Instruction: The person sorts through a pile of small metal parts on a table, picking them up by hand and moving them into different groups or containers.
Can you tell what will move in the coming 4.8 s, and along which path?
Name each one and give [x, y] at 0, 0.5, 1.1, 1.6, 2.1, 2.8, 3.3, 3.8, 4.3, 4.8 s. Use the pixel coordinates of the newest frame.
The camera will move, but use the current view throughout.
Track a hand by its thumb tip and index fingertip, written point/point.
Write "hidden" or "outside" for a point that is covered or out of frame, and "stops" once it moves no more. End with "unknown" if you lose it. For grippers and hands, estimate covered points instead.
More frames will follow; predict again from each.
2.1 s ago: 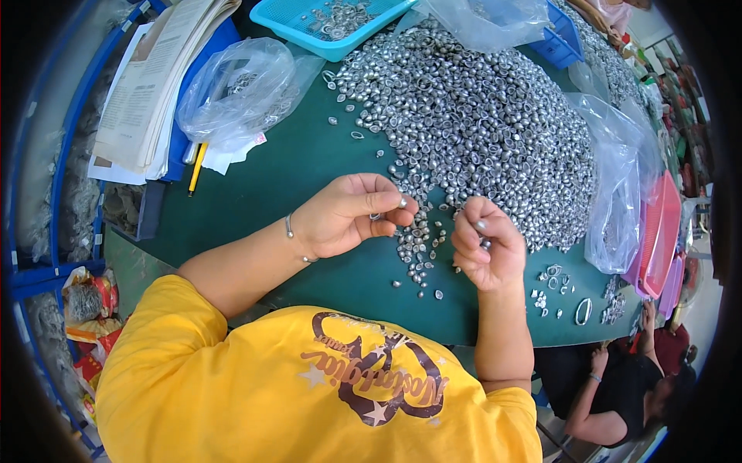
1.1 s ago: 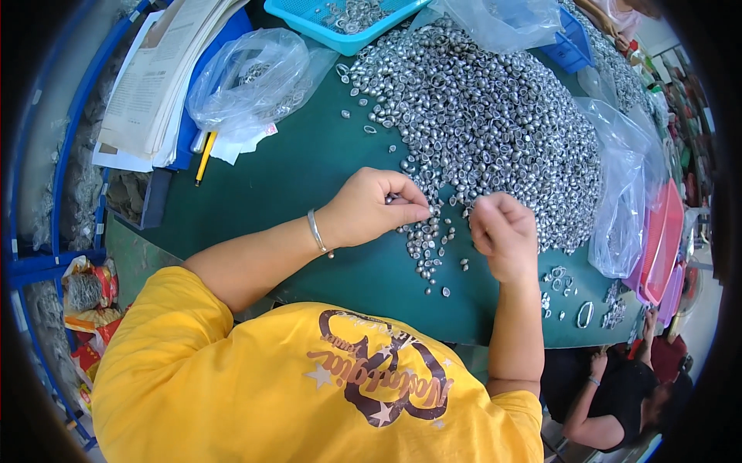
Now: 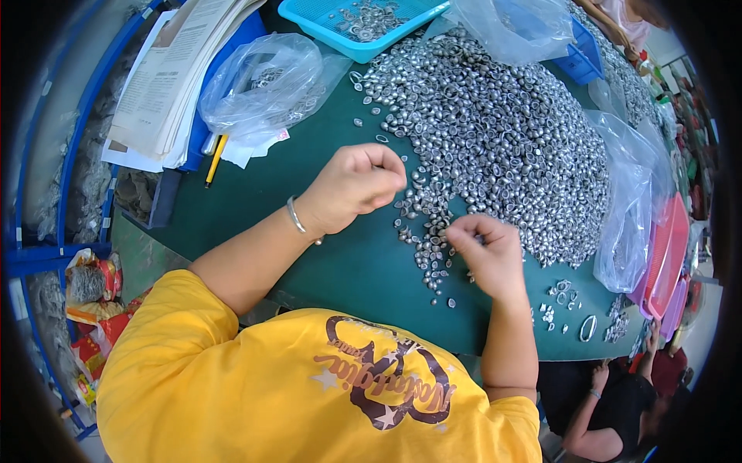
first handful of silver metal caps: hidden hidden hidden hidden hidden hidden hidden hidden [399, 203] [389, 230]
left hand: [397, 184]/[404, 178] [403, 213]/[402, 208] [422, 239]/[428, 230] [428, 226]/[427, 230] [412, 79]/[417, 97] [411, 216]/[412, 205] [411, 223]/[411, 215] [406, 228]/[406, 221] [427, 218]/[423, 214] [423, 205]/[429, 210]
right hand: [451, 232]/[453, 231] [444, 234]/[441, 228] [448, 239]/[439, 231] [448, 238]/[444, 230] [467, 231]/[460, 242] [450, 249]/[449, 246] [472, 246]/[469, 241] [472, 246]/[466, 239] [469, 223]/[466, 223] [460, 229]/[459, 224]

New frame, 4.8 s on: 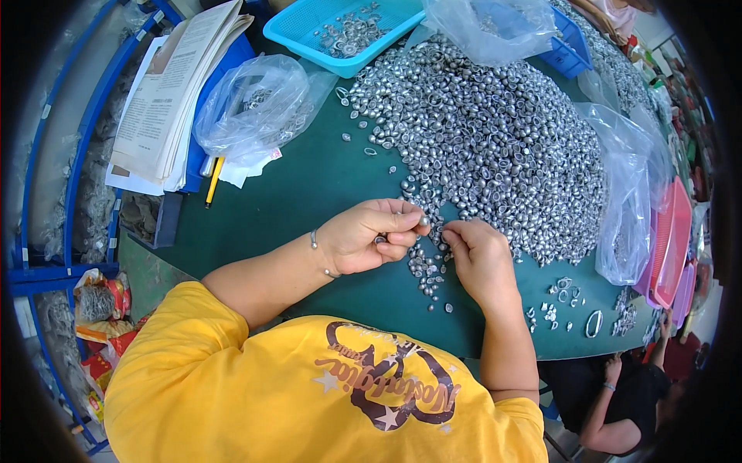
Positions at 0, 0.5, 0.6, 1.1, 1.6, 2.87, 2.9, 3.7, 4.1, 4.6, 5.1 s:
first handful of silver metal caps: [380, 240] [383, 236] [382, 230] [394, 252] [393, 312] [401, 288] [401, 289] [357, 181] [367, 194] [378, 210] [381, 216]
small silver metal cap: [424, 220] [423, 219] [413, 217] [427, 240] hidden hidden hidden hidden hidden hidden hidden
left hand: [412, 213]/[418, 218] [407, 210]/[423, 212] [405, 210]/[420, 211] [417, 235]/[427, 236] [423, 266]/[424, 284] [425, 258]/[420, 283] [425, 258]/[420, 283] [370, 163]/[381, 170] [381, 176]/[393, 185] [401, 199]/[412, 201] [410, 215]/[413, 210]
right hand: [452, 234]/[452, 229] [455, 234]/[457, 235] [469, 224]/[463, 220] [480, 227]/[472, 221] [399, 311]/[384, 298] [459, 196]/[451, 191] [459, 196]/[452, 192] [406, 180]/[403, 170] [392, 207]/[391, 195] [428, 200]/[421, 197] [423, 217]/[421, 207]

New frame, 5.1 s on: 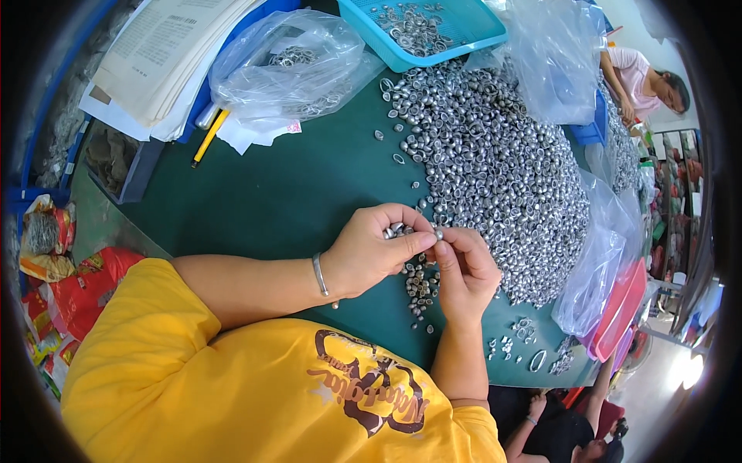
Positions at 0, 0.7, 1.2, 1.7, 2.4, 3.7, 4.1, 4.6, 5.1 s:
first handful of silver metal caps: [398, 231] [396, 238] [395, 236] [411, 62] hidden hidden hidden hidden hidden
small silver metal cap: hidden hidden hidden hidden hidden [431, 244] [414, 205] hidden hidden
small silver metal cap: hidden hidden hidden hidden hidden [446, 245] [466, 242] hidden hidden
left hand: [430, 239]/[432, 234] [428, 244]/[429, 238] [428, 245]/[427, 238] [427, 23]/[436, 33] [577, 28]/[575, 32] [420, 245]/[429, 236] [409, 207]/[424, 199] [407, 220]/[412, 213] [415, 227]/[427, 227]
right hand: [436, 243]/[439, 233] [437, 243]/[442, 231] [437, 243]/[442, 233] [439, 249]/[446, 240] [463, 235]/[470, 230] [453, 242]/[444, 233] [465, 243]/[464, 226] [432, 233]/[437, 227] [433, 247]/[438, 237]

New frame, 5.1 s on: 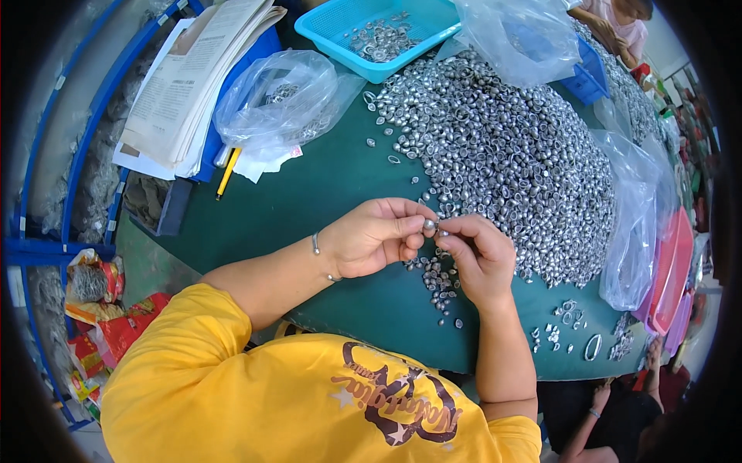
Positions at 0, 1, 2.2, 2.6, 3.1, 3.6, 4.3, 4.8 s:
second handful of silver metal caps: hidden hidden hidden hidden [407, 223] [376, 184] hidden hidden
small silver metal cap: hidden hidden [415, 188] [435, 234] [435, 237] hidden hidden hidden
left hand: [417, 218]/[431, 217] [411, 213]/[406, 206] [403, 179]/[413, 187] [428, 227]/[430, 227] [426, 237]/[433, 227] [385, 168]/[394, 172] [426, 200]/[428, 193] [425, 197]/[426, 186]
right hand: [443, 236]/[445, 225] [469, 221]/[465, 215] [445, 239]/[445, 231] [441, 240]/[449, 230] [442, 242]/[456, 242] [428, 208]/[427, 202] [463, 217]/[463, 214] [500, 222]/[485, 234]

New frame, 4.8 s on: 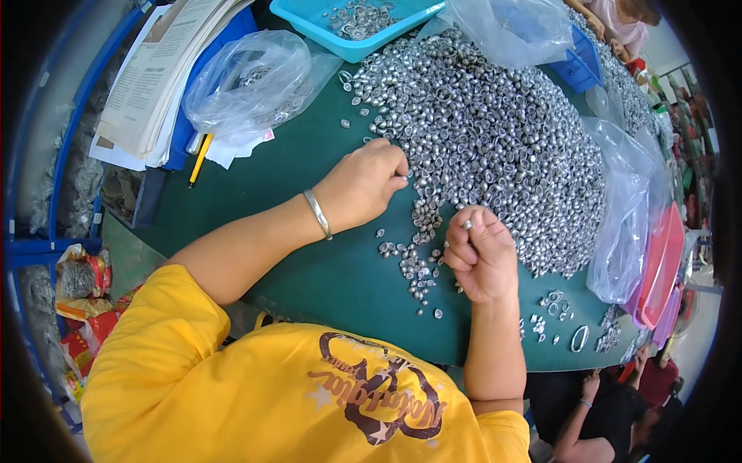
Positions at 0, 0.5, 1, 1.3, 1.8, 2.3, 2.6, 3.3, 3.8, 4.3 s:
left hand: [400, 182]/[401, 170] [413, 236]/[414, 229] [410, 224]/[410, 215] [402, 194]/[408, 200] [385, 256]/[383, 242] [409, 222]/[410, 224] [406, 223]/[414, 222] [407, 231]/[418, 227] [418, 237]/[416, 234] [418, 269]/[420, 260]
right hand: [480, 209]/[464, 222] [421, 260]/[421, 249] [428, 253]/[429, 246] [423, 250]/[423, 243] [429, 249]/[433, 238] [422, 251]/[431, 248] [428, 248]/[431, 244] [461, 240]/[457, 243] [480, 259]/[474, 264] [444, 259]/[445, 252]

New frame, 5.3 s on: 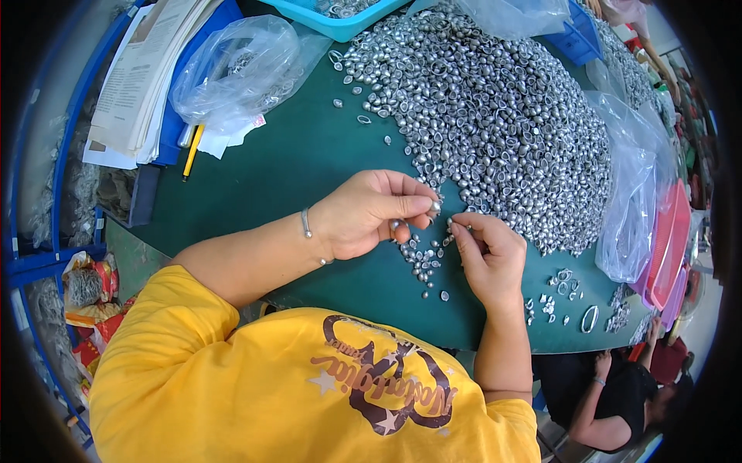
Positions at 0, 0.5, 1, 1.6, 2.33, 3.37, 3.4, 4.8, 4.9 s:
second handful of silver metal caps: [395, 225] [401, 231] [380, 169] [384, 178] [386, 206] [397, 309] [396, 308] [392, 307] [389, 307]
left hand: [424, 199]/[432, 198] [426, 198]/[436, 209] [392, 141]/[400, 157] [401, 152]/[406, 168] [409, 183]/[425, 193] [427, 294]/[431, 316] stops
right hand: [458, 229]/[461, 218] [471, 225]/[469, 223] [437, 225]/[437, 219] [437, 237]/[434, 231] [427, 290]/[439, 284] [492, 250]/[494, 245] [490, 251]/[493, 246] [499, 245]/[498, 240] [497, 232]/[497, 226]

